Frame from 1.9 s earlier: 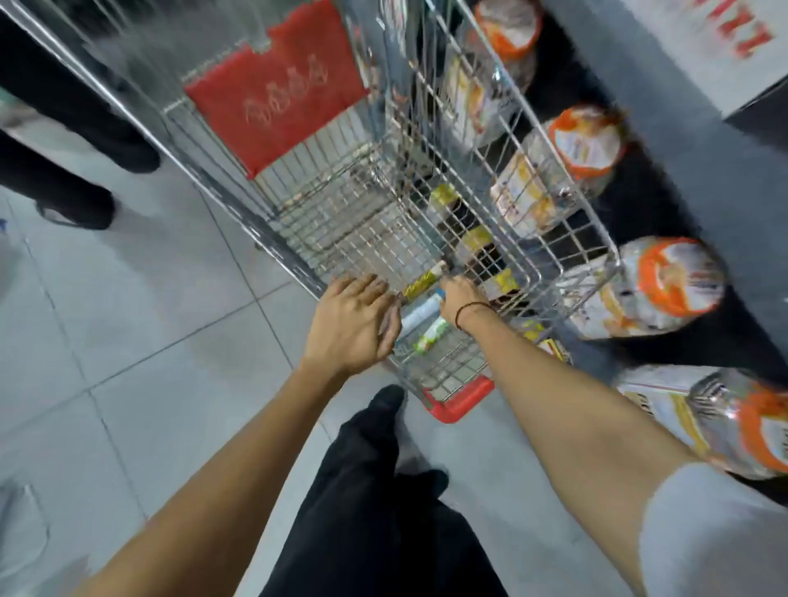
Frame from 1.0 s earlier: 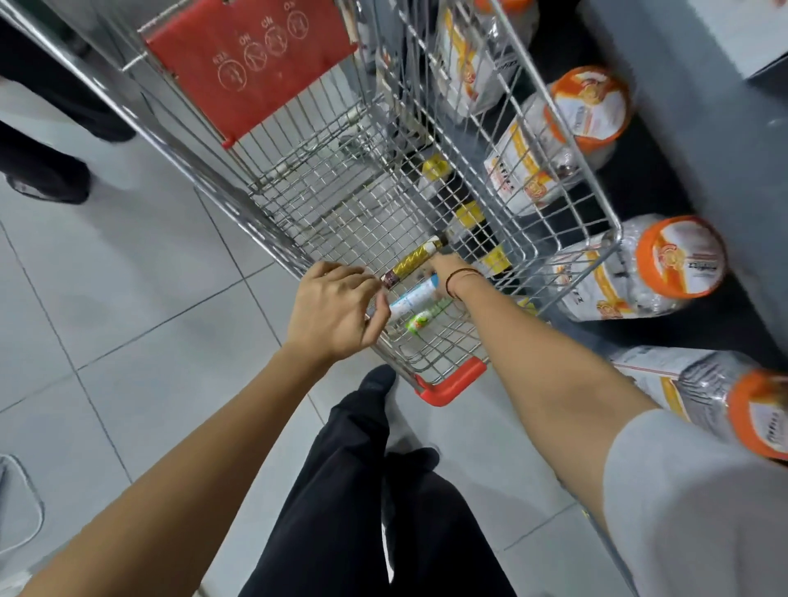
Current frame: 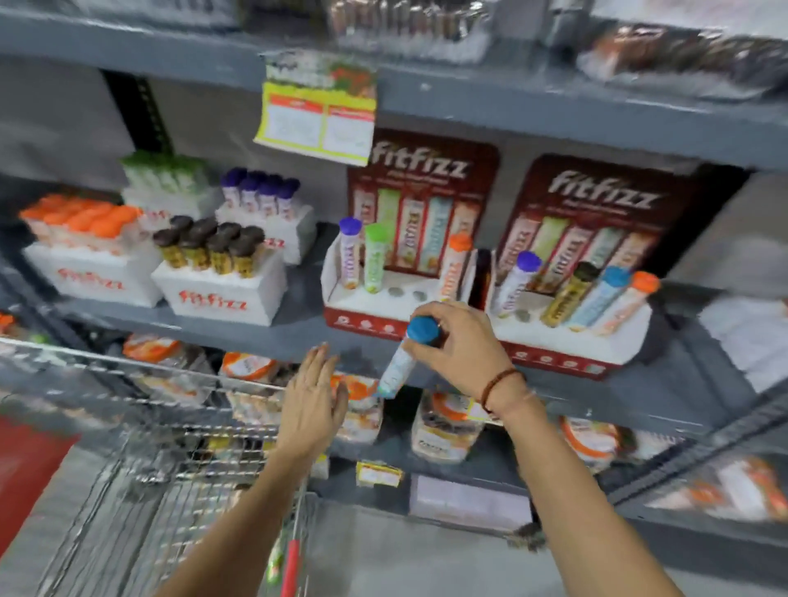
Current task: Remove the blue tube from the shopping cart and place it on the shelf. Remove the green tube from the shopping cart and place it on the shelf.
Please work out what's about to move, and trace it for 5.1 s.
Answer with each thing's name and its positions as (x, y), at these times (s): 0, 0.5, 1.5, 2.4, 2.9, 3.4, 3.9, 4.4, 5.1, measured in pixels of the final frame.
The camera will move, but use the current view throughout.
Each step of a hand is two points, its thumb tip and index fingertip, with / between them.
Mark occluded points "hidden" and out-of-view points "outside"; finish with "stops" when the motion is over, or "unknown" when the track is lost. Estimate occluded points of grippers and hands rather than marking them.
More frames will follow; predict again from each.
blue-capped tube: (405, 358) (477, 321) (433, 263) (423, 267) stops
green-capped tube: (276, 560) (276, 560) (276, 560) (276, 560) (276, 560) (276, 560) (278, 541) (264, 531) (280, 396)
left hand: (343, 382)/(333, 364) (398, 378)/(392, 348) (393, 379)/(393, 346) (392, 378)/(392, 347) (279, 391)/(275, 368) (174, 549)/(164, 538) (177, 560)/(172, 555) (181, 565)/(180, 564) (224, 469)/(227, 467)
right hand: (404, 347)/(411, 324) (481, 291)/(477, 270) (438, 240)/(429, 217) (425, 253)/(414, 231) (352, 287)/(348, 276) (230, 479)/(227, 478) (261, 509)/(276, 488) (249, 505)/(260, 492) (288, 379)/(294, 360)

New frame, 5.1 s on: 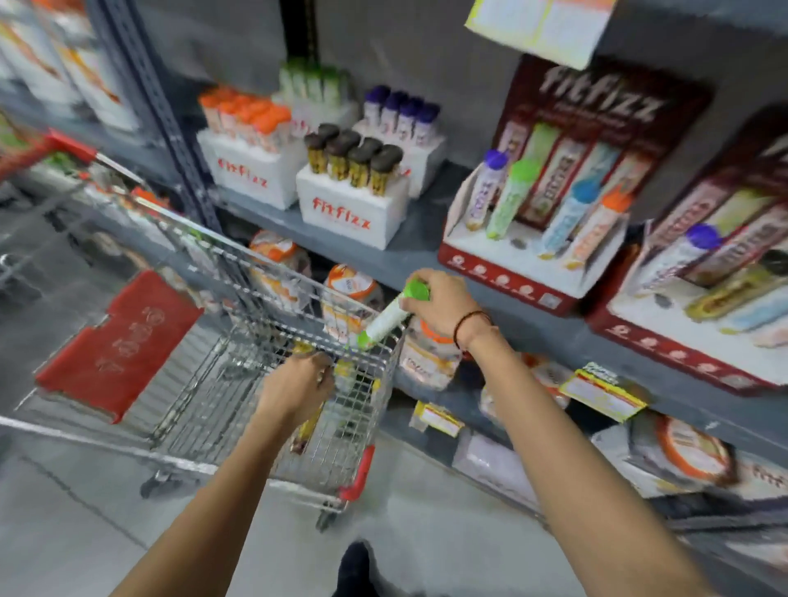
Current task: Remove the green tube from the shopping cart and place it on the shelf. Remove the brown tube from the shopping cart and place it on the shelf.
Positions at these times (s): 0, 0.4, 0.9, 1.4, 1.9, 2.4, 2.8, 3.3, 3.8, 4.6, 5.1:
green-capped tube: (393, 315) (558, 306) (669, 313) (716, 324) (739, 264) (723, 266) (715, 272) stops
left hand: (327, 367)/(329, 366) (452, 314)/(460, 303) (512, 348)/(521, 317) (549, 360)/(558, 327) (544, 367)/(557, 326) (542, 366)/(557, 327) (542, 363)/(556, 327) (481, 325)/(486, 302) (279, 386)/(277, 371) (257, 420)/(258, 418) (260, 421)/(257, 411)
right hand: (401, 302)/(408, 286) (571, 290)/(566, 263) (684, 304)/(684, 276) (716, 282)/(738, 270) (754, 229)/(777, 205) (725, 232)/(750, 218) (715, 246)/(742, 229) (593, 255)/(598, 250) (327, 355)/(328, 350) (327, 413)/(307, 398) (323, 415)/(319, 403)

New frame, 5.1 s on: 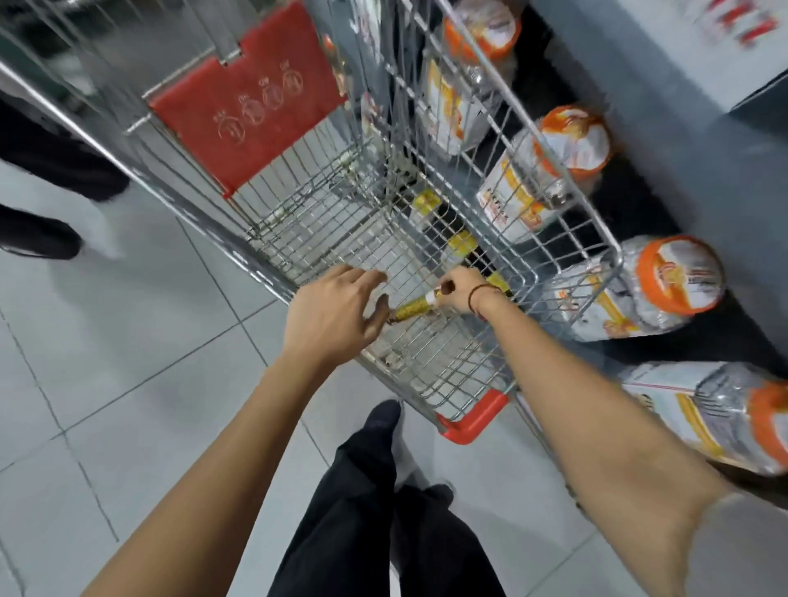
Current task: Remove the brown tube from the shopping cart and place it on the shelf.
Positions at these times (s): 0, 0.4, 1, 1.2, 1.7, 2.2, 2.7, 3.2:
brown-capped gold tube: (419, 304) (585, 273) hidden hidden hidden hidden hidden outside
left hand: (385, 294)/(383, 277) (393, 293)/(392, 278) outside outside outside outside outside outside
right hand: (439, 303)/(438, 286) (546, 281)/(548, 251) outside outside outside outside outside outside

